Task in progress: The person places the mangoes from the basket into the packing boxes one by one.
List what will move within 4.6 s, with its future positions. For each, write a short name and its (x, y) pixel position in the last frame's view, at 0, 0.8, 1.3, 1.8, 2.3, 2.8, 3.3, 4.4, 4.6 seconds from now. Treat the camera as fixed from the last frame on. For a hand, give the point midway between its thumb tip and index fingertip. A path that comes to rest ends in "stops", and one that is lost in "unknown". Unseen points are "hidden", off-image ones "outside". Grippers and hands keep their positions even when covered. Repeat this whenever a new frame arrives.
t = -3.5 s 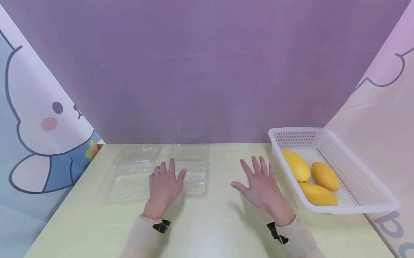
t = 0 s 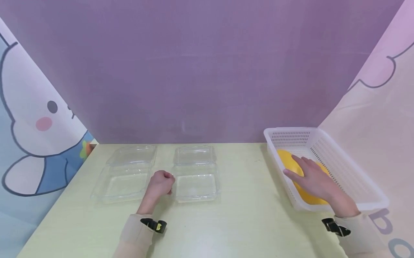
orange-yellow mango: (312, 197) (312, 197) (312, 197) (312, 195) (312, 194) (312, 194) (313, 188) (309, 173) (308, 172)
right hand: (289, 164) (299, 172) (300, 177) (300, 183) (298, 191) (299, 191) (303, 179) (301, 166) (300, 164)

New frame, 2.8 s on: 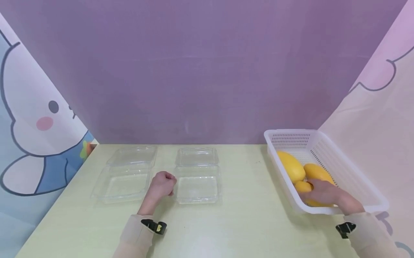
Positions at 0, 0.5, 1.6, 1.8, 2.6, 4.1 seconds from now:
orange-yellow mango: (312, 195) (314, 189) (310, 175) (309, 173) (302, 166) (275, 161)
right hand: (299, 192) (304, 180) (302, 167) (301, 166) (293, 159) (267, 154)

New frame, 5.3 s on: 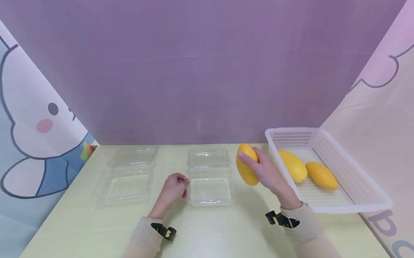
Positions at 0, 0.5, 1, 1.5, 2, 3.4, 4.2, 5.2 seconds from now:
orange-yellow mango: (248, 164) (235, 166) (227, 172) (220, 176) (215, 180) (207, 188) stops
right hand: (241, 158) (228, 158) (219, 164) (211, 169) (206, 173) (202, 184) (204, 183) (213, 179)

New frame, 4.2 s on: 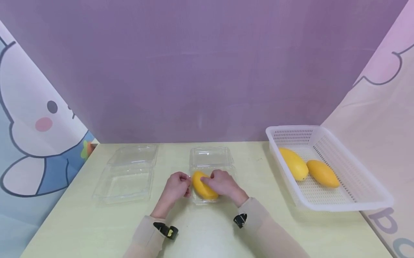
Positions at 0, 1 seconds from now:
right hand: (205, 181) (214, 178)

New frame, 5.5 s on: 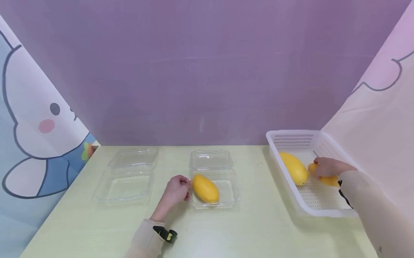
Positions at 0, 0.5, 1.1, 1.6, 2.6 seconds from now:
orange-yellow mango: (325, 175) (325, 167) (324, 163) (319, 158) (305, 155)
right hand: (316, 170) (311, 161) (312, 155) (308, 150) (297, 144)

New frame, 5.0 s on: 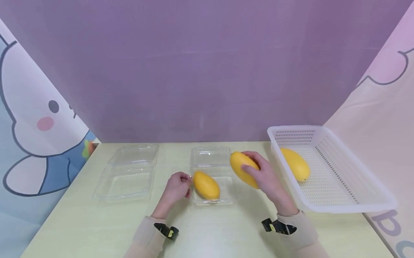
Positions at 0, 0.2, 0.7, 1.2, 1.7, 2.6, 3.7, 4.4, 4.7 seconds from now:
orange-yellow mango: (246, 169) (242, 171) (232, 174) (227, 177) (224, 180) (224, 184) stops
right hand: (240, 160) (236, 161) (227, 164) (221, 169) (217, 174) (218, 181) (230, 158) (231, 164) (231, 164)

